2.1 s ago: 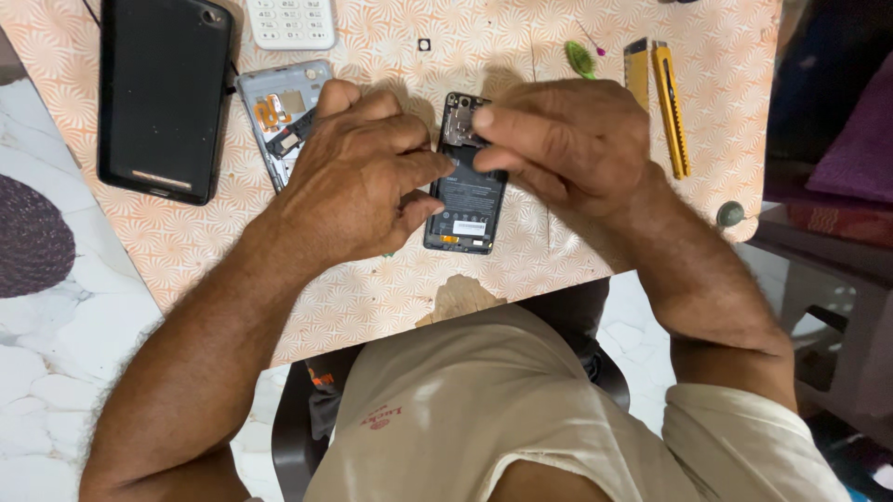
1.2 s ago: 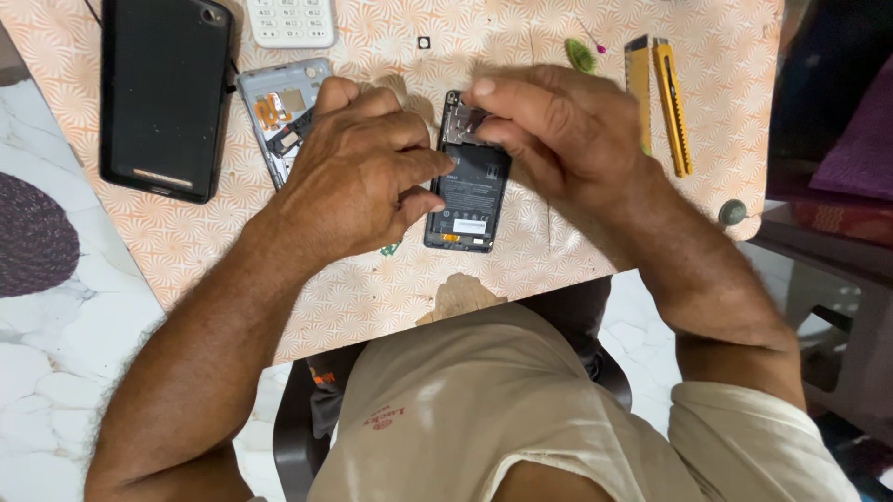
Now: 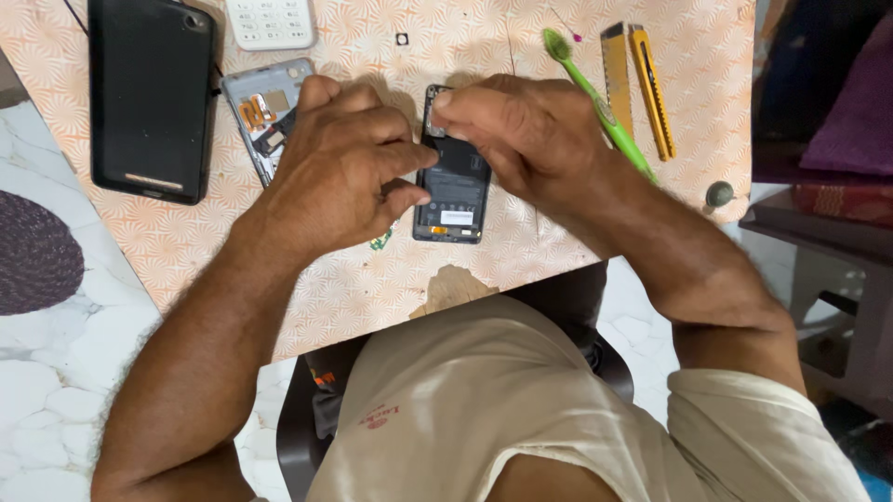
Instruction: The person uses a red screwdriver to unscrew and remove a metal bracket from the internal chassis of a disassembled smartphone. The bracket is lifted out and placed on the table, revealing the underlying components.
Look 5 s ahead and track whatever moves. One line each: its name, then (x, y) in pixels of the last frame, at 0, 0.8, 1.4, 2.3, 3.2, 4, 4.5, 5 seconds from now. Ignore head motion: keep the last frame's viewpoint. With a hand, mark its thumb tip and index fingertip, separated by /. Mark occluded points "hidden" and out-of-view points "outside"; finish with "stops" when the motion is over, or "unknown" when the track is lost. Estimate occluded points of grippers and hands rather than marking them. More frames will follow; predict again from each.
red precision screwdriver: hidden (617, 122) (607, 116) (534, 76) (513, 64) (516, 108) stops
left hand: (425, 207)/(432, 160) (427, 199)/(432, 160) (437, 161)/(430, 155) (432, 149)/(415, 126) (426, 124)/(406, 116) (429, 128)/(405, 130) (428, 126)/(403, 130) (424, 135)/(399, 113)
right hand: (456, 134)/(456, 105) (593, 127)/(631, 76) (592, 119)/(631, 67) (574, 41)/outside (538, 36)/outside (524, 112)/(583, 47) (516, 114)/(574, 59) (512, 121)/(572, 54)

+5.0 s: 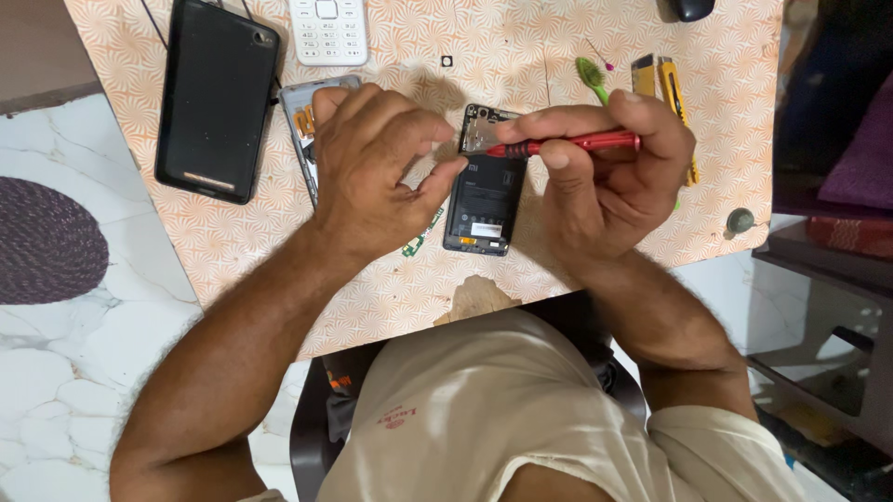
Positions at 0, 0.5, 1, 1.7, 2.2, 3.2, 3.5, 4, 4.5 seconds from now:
red precision screwdriver: (558, 144) (549, 138) (469, 99) (509, 112) (517, 121) (550, 124) stops
left hand: (463, 159)/(445, 139) (412, 134)/(403, 118) (370, 108)/(356, 90) (426, 145)/(411, 129) (437, 152)/(426, 145) (452, 177)/(428, 160) (451, 180)/(428, 161) (450, 178)/(430, 161) (450, 167)/(425, 156)
right hand: (556, 151)/(619, 94) (545, 140)/(588, 84) (458, 105)/(474, 53) (505, 112)/(545, 50) (515, 129)/(566, 60) (559, 131)/(624, 42) (558, 131)/(619, 46) (555, 129)/(619, 46) (546, 139)/(613, 53)

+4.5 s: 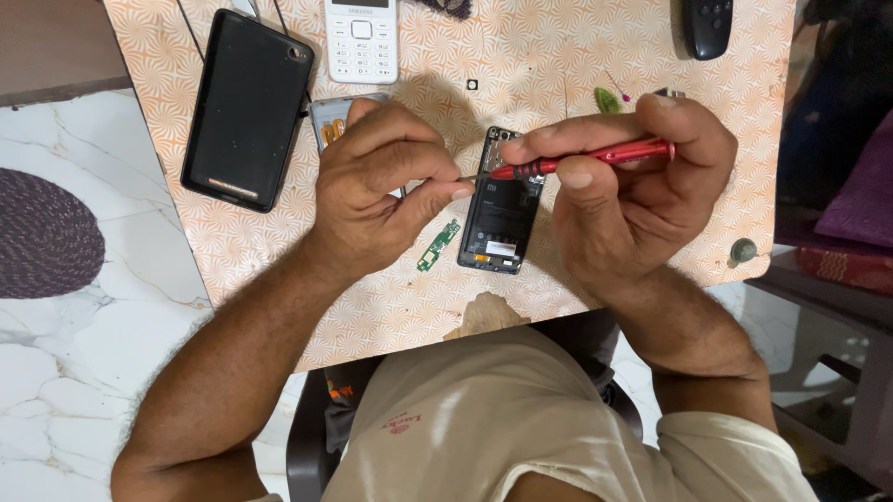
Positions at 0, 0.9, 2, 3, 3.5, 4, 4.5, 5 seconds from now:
red precision screwdriver: (578, 160) (594, 164) (566, 157) (559, 160) (533, 167) (524, 167) (514, 167) hidden
left hand: (475, 191)/(452, 181) (462, 254)/(474, 217) (467, 268)/(475, 200) (468, 270)/(474, 201) (469, 237)/(464, 180) (476, 228)/(458, 148) stops
right hand: (576, 175)/(648, 101) (593, 171)/(648, 114) (548, 164)/(584, 125) (536, 163)/(568, 129) (510, 182)/(540, 138) (508, 172)/(517, 141) (504, 170)/(511, 141) (495, 197)/(512, 152)

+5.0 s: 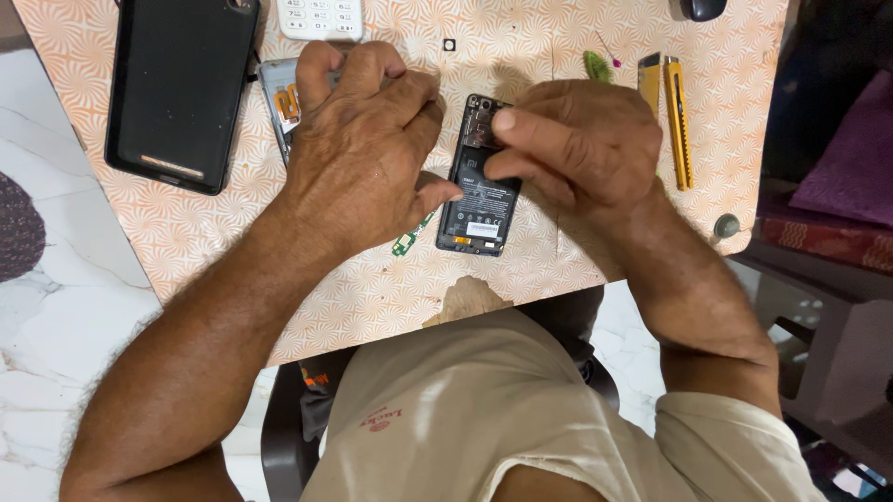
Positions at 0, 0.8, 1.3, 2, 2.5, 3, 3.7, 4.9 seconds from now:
right hand: (476, 172)/(496, 121) (481, 150)/(488, 121) (480, 163)/(481, 131) (472, 172)/(483, 124) (472, 166)/(479, 121) (477, 144)/(473, 116) (481, 170)/(491, 124) (474, 150)/(488, 104)

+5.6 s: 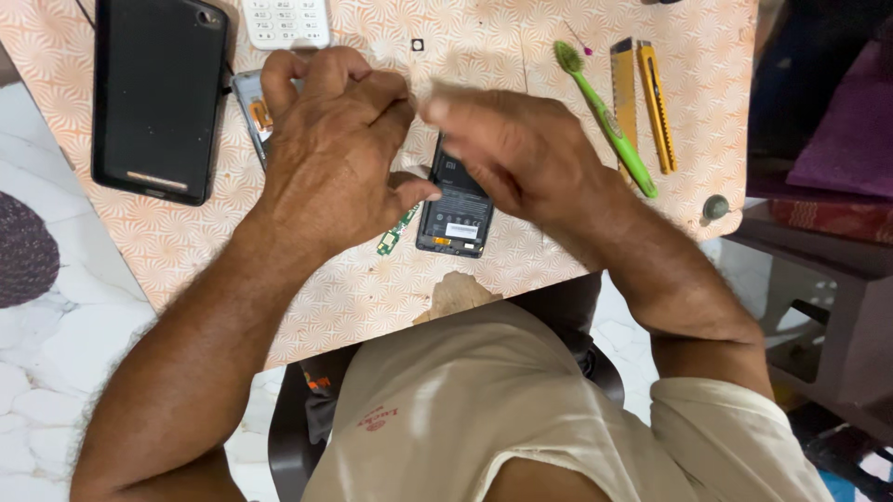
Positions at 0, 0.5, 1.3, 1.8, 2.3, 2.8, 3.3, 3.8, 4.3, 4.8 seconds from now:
red precision screwdriver: hidden (650, 137) (619, 151) (572, 98) (492, 75) (525, 68) (534, 107) (530, 108) (521, 113) (530, 114)
left hand: (431, 199)/(408, 108) (438, 196)/(409, 113) (438, 196)/(409, 117) (463, 173)/(452, 148) (445, 148)/(419, 123) (432, 133)/(414, 130) (443, 145)/(410, 139) (441, 143)/(407, 140) (432, 131)/(403, 134) (431, 140)/(409, 112)
right hand: (445, 143)/(447, 109) (616, 143)/(684, 83) (588, 153)/(626, 111) (601, 73)/(622, 11) (511, 49)/(511, 2) (548, 40)/outside (534, 114)/(606, 45) (526, 116)/(599, 47) (515, 123)/(586, 53) (527, 122)/(598, 53)

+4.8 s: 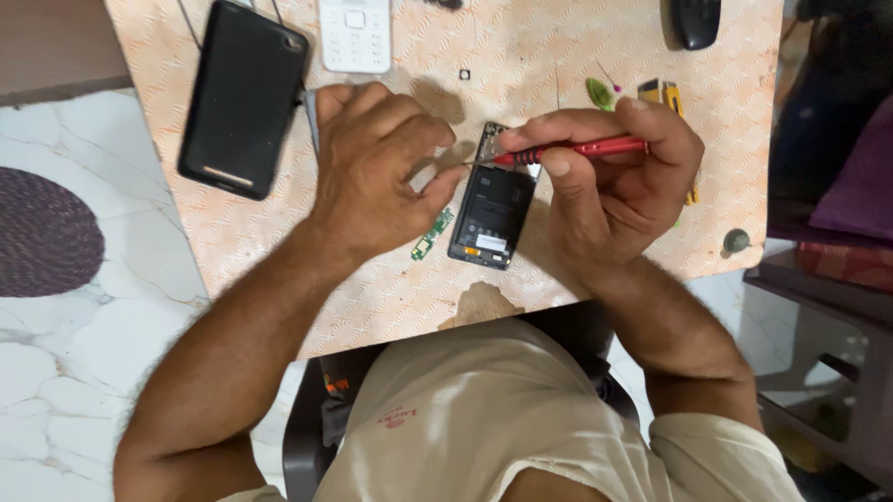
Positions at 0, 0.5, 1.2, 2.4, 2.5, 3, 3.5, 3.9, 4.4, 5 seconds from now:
red precision screwdriver: (564, 151) (559, 168) (550, 160) (549, 156) (549, 157) (537, 165) (506, 168) (527, 165) (509, 170) hidden
left hand: (467, 170)/(451, 144) (462, 201)/(450, 176) (466, 225)/(457, 181) (466, 224)/(457, 181) (466, 224)/(457, 180) (466, 226)/(458, 176) (465, 228)/(458, 173) (466, 225)/(457, 176) (467, 224)/(461, 172) (463, 225)/(455, 177)
right hand: (560, 157)/(626, 103) (547, 174)/(586, 139) (534, 170)/(570, 131) (532, 164)/(567, 126) (533, 165)/(568, 127) (522, 172)/(549, 132) (504, 174)/(533, 147) (503, 171)/(533, 132) (503, 181)/(528, 149) (495, 189)/(502, 159)

